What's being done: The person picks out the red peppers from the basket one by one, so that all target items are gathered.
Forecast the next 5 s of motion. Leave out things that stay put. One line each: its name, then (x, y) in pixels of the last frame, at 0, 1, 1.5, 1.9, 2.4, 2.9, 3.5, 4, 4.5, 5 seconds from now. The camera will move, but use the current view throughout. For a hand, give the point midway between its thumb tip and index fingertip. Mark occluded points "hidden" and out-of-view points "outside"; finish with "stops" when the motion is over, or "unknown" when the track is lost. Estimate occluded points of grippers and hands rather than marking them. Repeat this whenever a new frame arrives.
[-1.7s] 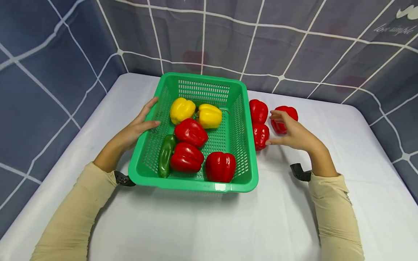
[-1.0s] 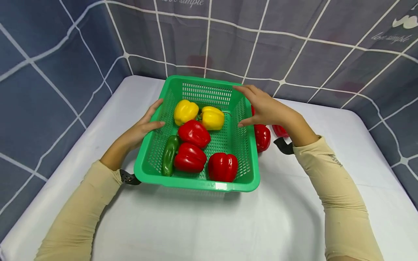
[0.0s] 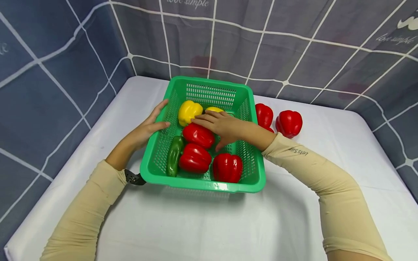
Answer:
red bell pepper: (199, 135) (199, 138) (204, 136) (217, 128) (234, 121) (259, 118) (276, 121) (287, 123) (292, 126) (296, 134)
right hand: (202, 136) (199, 138) (203, 135) (216, 128) (234, 120) (259, 118) (279, 121) (288, 124) (295, 127) (299, 136)

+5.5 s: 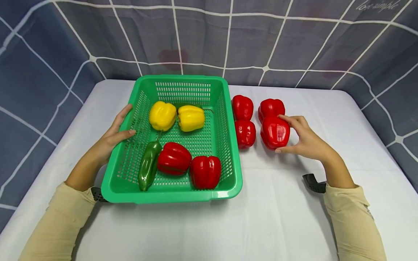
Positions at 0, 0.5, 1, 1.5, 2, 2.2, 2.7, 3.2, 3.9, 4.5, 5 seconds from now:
red bell pepper: (275, 133) (272, 139) (273, 140) (271, 140) (270, 142) (264, 144) stops
right hand: (277, 133) (274, 139) (276, 140) (277, 140) (277, 141) (279, 141) (279, 140) (282, 136) (244, 127) (211, 141) (206, 156)

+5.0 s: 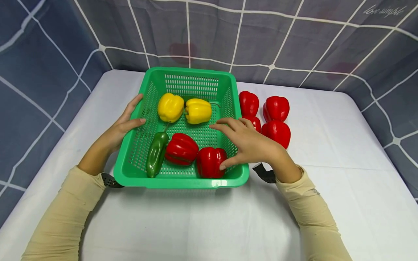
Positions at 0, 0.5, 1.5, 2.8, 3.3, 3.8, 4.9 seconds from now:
red bell pepper: (212, 162) (210, 163) (208, 151) (209, 144) (223, 137) (242, 133) (266, 137)
right hand: (214, 148) (210, 160) (206, 151) (205, 144) (221, 139) (243, 135) (267, 140)

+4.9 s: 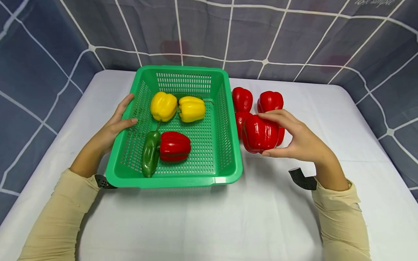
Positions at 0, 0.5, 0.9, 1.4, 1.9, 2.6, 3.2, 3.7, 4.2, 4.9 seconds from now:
red bell pepper: (260, 133) (259, 138) (254, 144) (249, 150) (246, 152) (246, 151) (247, 152) (248, 152) (250, 155) (250, 155)
right hand: (261, 136) (259, 140) (253, 145) (247, 152) (241, 156) (241, 156) (242, 155) (244, 154) (247, 152) (251, 146)

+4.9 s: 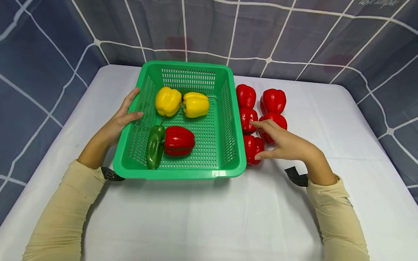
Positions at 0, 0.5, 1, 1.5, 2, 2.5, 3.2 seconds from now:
right hand: (254, 142) (247, 119) (211, 111) (184, 129) (176, 141) (175, 143) (180, 136)

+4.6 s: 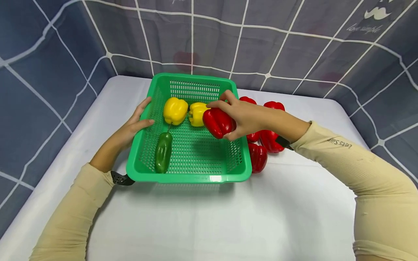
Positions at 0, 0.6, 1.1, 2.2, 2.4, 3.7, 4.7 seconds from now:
red bell pepper: (219, 123) (245, 119) (267, 122) (292, 137) (290, 143) (281, 155) (279, 157)
right hand: (216, 122) (243, 118) (265, 120) (291, 135) (288, 141) (280, 155) (278, 155)

